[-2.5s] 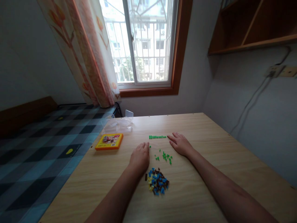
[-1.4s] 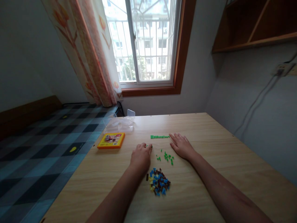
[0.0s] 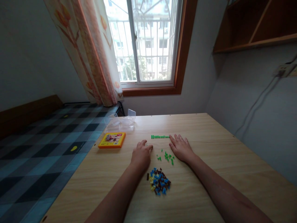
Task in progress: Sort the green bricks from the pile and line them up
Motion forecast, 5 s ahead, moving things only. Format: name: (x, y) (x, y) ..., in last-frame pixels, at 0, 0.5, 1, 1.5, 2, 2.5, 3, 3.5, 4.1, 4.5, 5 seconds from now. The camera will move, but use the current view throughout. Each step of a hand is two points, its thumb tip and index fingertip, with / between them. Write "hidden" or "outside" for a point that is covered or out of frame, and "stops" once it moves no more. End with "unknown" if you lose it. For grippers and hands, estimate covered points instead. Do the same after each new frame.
small green brick: (152, 147) (160, 144) (166, 141) (173, 139) stops
small green brick: hidden hidden (147, 146) (147, 146) hidden hidden hidden (148, 146) (148, 145) (148, 146) (157, 147)
left hand: (151, 148)/(153, 147) (151, 149)/(154, 147) (146, 147)/(148, 144) (147, 148)/(148, 146) (147, 148)/(148, 147) (148, 148)/(148, 147) (148, 148)/(148, 149) (147, 148)/(147, 148) (146, 147)/(147, 149) (148, 148)/(148, 149) (151, 150)/(156, 148)
right hand: (170, 144)/(170, 136) (165, 147)/(161, 145) (163, 147)/(160, 146) (175, 140)/(173, 139) (175, 139)/(172, 137) (175, 138)/(172, 136) (174, 138)/(172, 136) (174, 139)/(172, 137) (174, 139)/(171, 137) (174, 139)/(170, 136) (162, 150)/(157, 147)

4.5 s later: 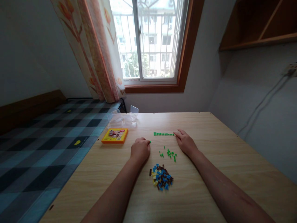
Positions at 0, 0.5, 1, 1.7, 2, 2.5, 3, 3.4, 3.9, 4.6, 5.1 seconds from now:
small green brick: (150, 142) (160, 143) (168, 139) (178, 134) stops
left hand: (150, 144)/(150, 145) (153, 146)/(158, 145) (152, 144)/(156, 143) (153, 144)/(157, 144) (153, 145)/(157, 144) (154, 145)/(157, 145) (157, 147)/(161, 146) (160, 148)/(166, 147) (161, 147)/(164, 146) (156, 150)/(162, 152) (161, 154)/(165, 155)
right hand: (176, 136)/(173, 133) (164, 146)/(159, 143) (181, 138)/(180, 139) (180, 135)/(178, 134) (179, 136)/(177, 134) (178, 136)/(176, 134) (179, 135)/(176, 133) (174, 146)/(171, 148) (172, 148)/(167, 148) (171, 145)/(165, 145) (170, 146)/(164, 146)

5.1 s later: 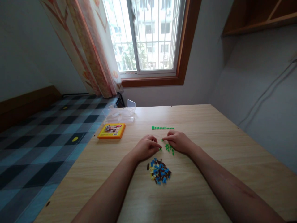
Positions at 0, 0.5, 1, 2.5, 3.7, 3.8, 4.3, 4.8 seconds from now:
left hand: (158, 149)/(162, 149) (156, 150)/(161, 146) (156, 149)/(160, 146) (155, 133)/(156, 135) (156, 140)/(162, 140) (155, 139)/(161, 139) (157, 142)/(164, 144) (158, 146)/(167, 147)
right hand: (168, 140)/(162, 140) (170, 146)/(164, 148) (171, 151)/(163, 153) (180, 135)/(176, 136) (176, 143)/(170, 144) (176, 143)/(169, 144) (177, 144)/(172, 148) (179, 144)/(173, 148)

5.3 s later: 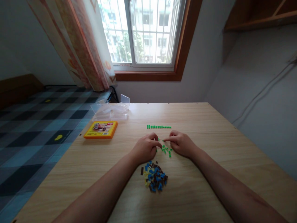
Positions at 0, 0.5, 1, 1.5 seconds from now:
left hand: (154, 147)/(163, 149) (153, 147)/(162, 151) (146, 134)/(152, 133) (146, 134)/(152, 133)
right hand: (172, 141)/(164, 142) (177, 143)/(170, 145) (167, 141)/(162, 139) (176, 137)/(173, 139)

